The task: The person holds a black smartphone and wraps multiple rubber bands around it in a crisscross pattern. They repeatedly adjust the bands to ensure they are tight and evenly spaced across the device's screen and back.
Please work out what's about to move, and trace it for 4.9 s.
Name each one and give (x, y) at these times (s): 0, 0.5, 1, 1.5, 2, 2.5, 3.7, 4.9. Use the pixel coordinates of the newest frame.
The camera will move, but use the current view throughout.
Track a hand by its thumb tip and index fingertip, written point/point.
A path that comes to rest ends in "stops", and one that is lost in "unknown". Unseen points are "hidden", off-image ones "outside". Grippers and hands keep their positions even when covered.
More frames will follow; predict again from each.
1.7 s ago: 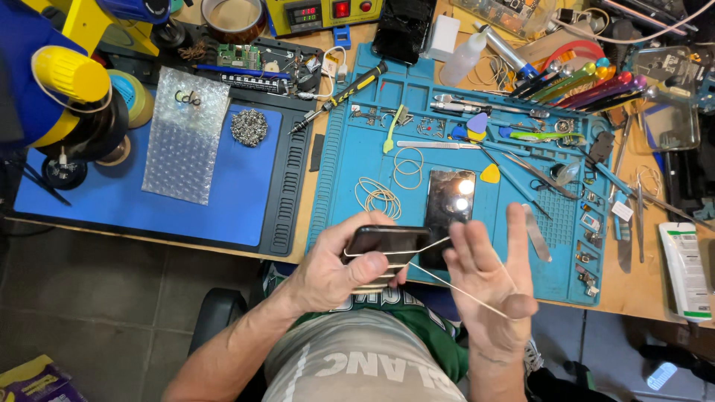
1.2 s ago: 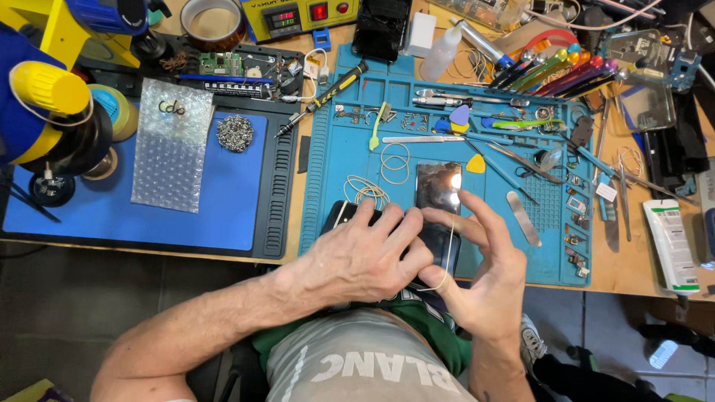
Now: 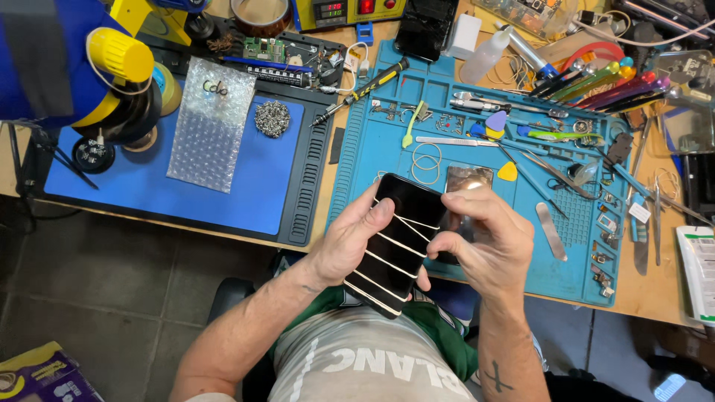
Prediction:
black smartphone: (394, 243) (386, 215) (380, 223) (404, 219) (402, 221) (406, 220) (354, 231) (358, 198)
beige rubber band: (411, 224) (388, 215) (380, 226) (402, 220) (402, 222) (403, 221) (354, 216) (348, 183)
beige rubber band: hidden hidden hidden hidden hidden hidden (431, 190) (459, 224)
left hand: (395, 223)/(403, 202) (373, 218)/(387, 204) (347, 226)/(356, 219) (371, 222)/(375, 218) (367, 227)/(370, 223) (373, 238)/(378, 214) (334, 204)/(393, 216) (303, 184)/(365, 148)
right hand: (424, 245)/(448, 201) (413, 215)/(413, 209) (406, 227)/(413, 207) (443, 228)/(431, 215) (429, 237)/(430, 240) (445, 241)/(437, 227) (447, 202)/(446, 193) (478, 233)/(473, 203)

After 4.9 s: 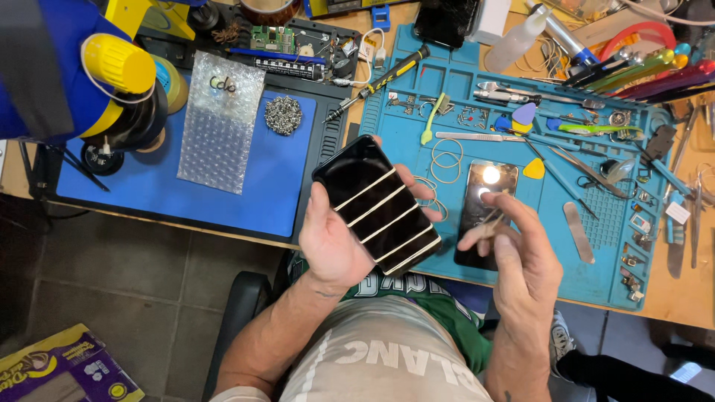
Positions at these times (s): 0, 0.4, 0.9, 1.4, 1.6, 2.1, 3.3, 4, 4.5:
black smartphone: (377, 205) (378, 199) (421, 292) (405, 256) (399, 258) (408, 257) (442, 301) (430, 329) (423, 344)
beige rubber band: (365, 190) (365, 181) (434, 291) (419, 245) (407, 248) (419, 254) (457, 283) (451, 323) (446, 338)
beige rubber band: (483, 229) (474, 252) (488, 269) (487, 285) (500, 263) (461, 271) (469, 261) (479, 313) (480, 341)
left hand: (319, 192)/(383, 151) (318, 185)/(379, 146) (441, 280)/(459, 307) (415, 227)/(448, 250) (391, 238)/(438, 246) (413, 250)/(447, 230) (466, 270)/(488, 292) (475, 347)/(475, 355) (464, 373)/(453, 368)
right hand: (503, 240)/(498, 206) (461, 294)/(477, 215) (502, 357)/(491, 207) outside (596, 340)/(592, 218) (544, 395)/(613, 330) (498, 293)/(509, 256) (561, 336)/(501, 287) (491, 280)/(489, 315)

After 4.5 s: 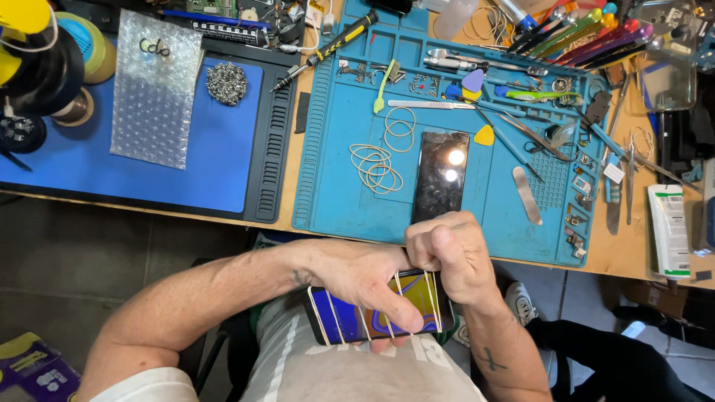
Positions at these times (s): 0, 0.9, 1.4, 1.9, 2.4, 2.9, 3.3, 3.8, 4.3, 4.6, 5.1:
black smartphone: (380, 308) (392, 278) (409, 288) (402, 300) (387, 299) (315, 209) (312, 208) (326, 214) (354, 226) (360, 248) (365, 247)
beige rubber band: (403, 301) (409, 265) (426, 265) (424, 293) (408, 294) (320, 195) (318, 195) (332, 201) (361, 206) (368, 225) (373, 216)
beige rubber band: (432, 299) (432, 244) (446, 238) (456, 289) (439, 289) (315, 164) (312, 163) (323, 172) (359, 173) (371, 191) (373, 187)
beige rubber band: hidden hidden hidden hidden hidden (392, 156) (423, 159) (400, 164) (418, 192) (422, 178) (445, 184)
left hand: (420, 332)/(411, 330) (423, 283)/(437, 295) (444, 277)/(461, 291) (434, 333)/(431, 333) (434, 299)/(433, 301) (333, 194)/(338, 182) (327, 195)/(341, 179) (346, 198)/(355, 186) (374, 185)/(383, 189) (394, 204)/(400, 208) (392, 206)/(397, 210)
right hand: (439, 237)/(443, 276) (457, 274)/(465, 245) (490, 276)/(478, 238) (495, 250)/(427, 269) (439, 222)/(429, 268) (391, 155)/(399, 163) (406, 165)/(400, 162) (417, 172)/(419, 167) (408, 209)/(416, 170) (399, 235)/(405, 195) (411, 234)/(417, 208)

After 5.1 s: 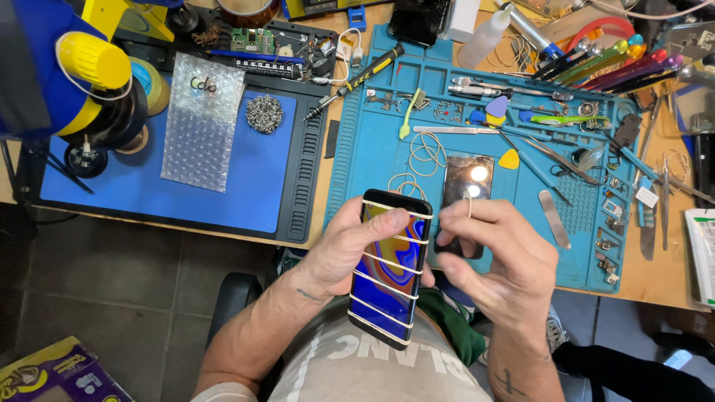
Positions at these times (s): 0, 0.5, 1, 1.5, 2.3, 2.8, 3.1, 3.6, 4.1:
black smartphone: (390, 268) (394, 267) (393, 260) (350, 216) (325, 150) (448, 303) (457, 320) (431, 307) (410, 237)
beige rubber band: (398, 238) (402, 248) (399, 242) (353, 202) (311, 132) hidden hidden hidden (400, 214)
beige rubber band: (398, 210) (401, 215) (397, 211) (332, 174) (279, 102) (346, 169) (383, 206) (441, 264) (381, 186)
beige rubber band: (468, 209) (445, 229) (475, 214) (379, 229) (380, 230) (481, 301) (491, 308) (442, 319) (425, 236)
left hand: (417, 229)/(420, 232) (410, 226)/(406, 230) (406, 228)/(425, 225) (364, 195)/(357, 190) (316, 117)/(316, 105) (449, 317)/(465, 316) (456, 330)/(441, 321) (461, 313)/(462, 287) (413, 202)/(419, 195)
right hand: (434, 256)/(441, 231) (426, 278)/(435, 269) (488, 234)/(463, 228) (390, 305)/(422, 225) (454, 351)/(444, 365) (490, 346)/(438, 300) (483, 309)/(426, 271) (481, 288)/(468, 262) (463, 308)/(473, 280)

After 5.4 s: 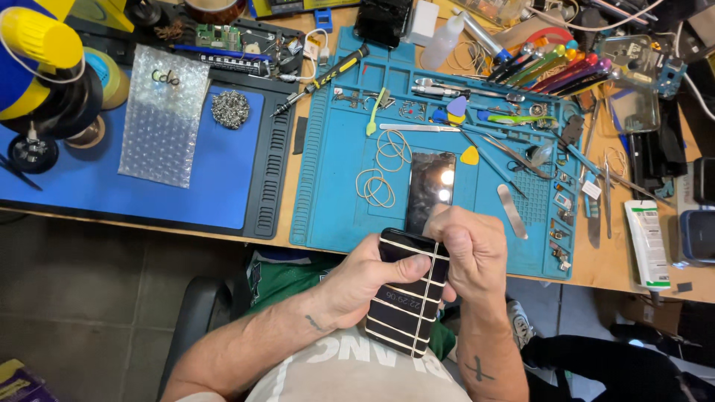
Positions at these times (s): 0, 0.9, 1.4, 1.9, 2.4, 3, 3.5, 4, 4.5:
black smartphone: (407, 293) (404, 302) (336, 212) (298, 217) (338, 219) (364, 217) (344, 233) (332, 229) (329, 231)
beige rubber band: (413, 276) (354, 215) (320, 181) (282, 190) (330, 200) (357, 199) (339, 214) (326, 210) (324, 212)
beige rubber band: (414, 249) (417, 272) (306, 165) (264, 177) (319, 183) (346, 183) (326, 199) (313, 195) (310, 198)
beige rubber band: (426, 297) (424, 316) (316, 213) (285, 229) (321, 227) (348, 225) (328, 240) (316, 238) (313, 239)
beige rubber band: (613, 161) (613, 161) (613, 161) (613, 161) (620, 171) (631, 171) (619, 173) (621, 168) (610, 171)
left hand: (436, 274)/(445, 274) (426, 315)/(441, 297) (303, 197)/(341, 176) (276, 204)/(289, 186) (332, 204)/(343, 199) (367, 194)/(374, 186) (345, 211)/(356, 207) (329, 216)/(340, 209) (327, 219)/(338, 214)
right hand: (454, 235)/(431, 257) (426, 284)/(414, 257) (359, 270)/(385, 265) (385, 268)/(391, 247) (623, 176)/(620, 178) (641, 177)/(633, 179) (634, 175)/(624, 182) (641, 176)/(638, 167) (634, 177)/(631, 188)

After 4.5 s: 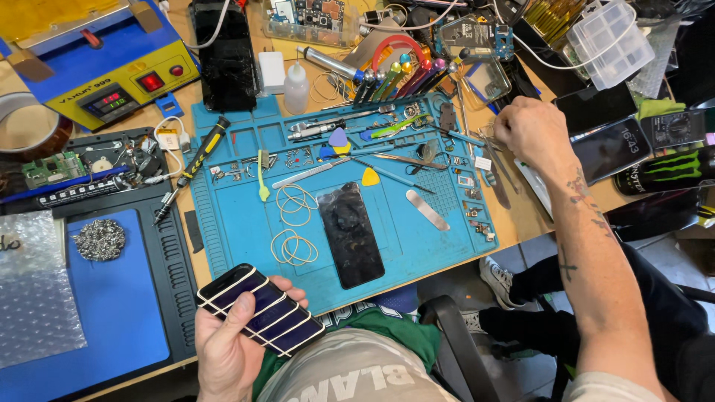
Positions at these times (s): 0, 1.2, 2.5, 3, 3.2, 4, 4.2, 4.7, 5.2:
black smartphone: (260, 310) (243, 318) (290, 341) (230, 320) (264, 306) (168, 276) (194, 256) (356, 380) outside
beige rubber band: (247, 295) (230, 300) (291, 314) hidden hidden hidden hidden hidden hidden
beige rubber band: (227, 288) (211, 291) (292, 294) (208, 296) (224, 294) hidden hidden hidden hidden
beige rubber band: (247, 327) (224, 335) (261, 342) (202, 336) (226, 333) (151, 307) (176, 283) hidden hidden
beige rubber band: (492, 134) (310, 247) (287, 320) (268, 314) (275, 301) (263, 339) (289, 338) (364, 354) (412, 386)
left hand: (251, 302)/(264, 287) (236, 305)/(255, 288) (294, 323)/(313, 298) (230, 317)/(237, 293) (239, 321)/(238, 291) (168, 253)/(167, 224) (159, 232)/(165, 212) (373, 378)/(381, 375) (381, 401)/outside
right hand: (512, 131)/(513, 141) (329, 229)/(332, 232) (316, 395)/(284, 254) (298, 365)/(303, 258) (308, 342)/(329, 320) outside outside outside/(320, 327) outside/(362, 356)

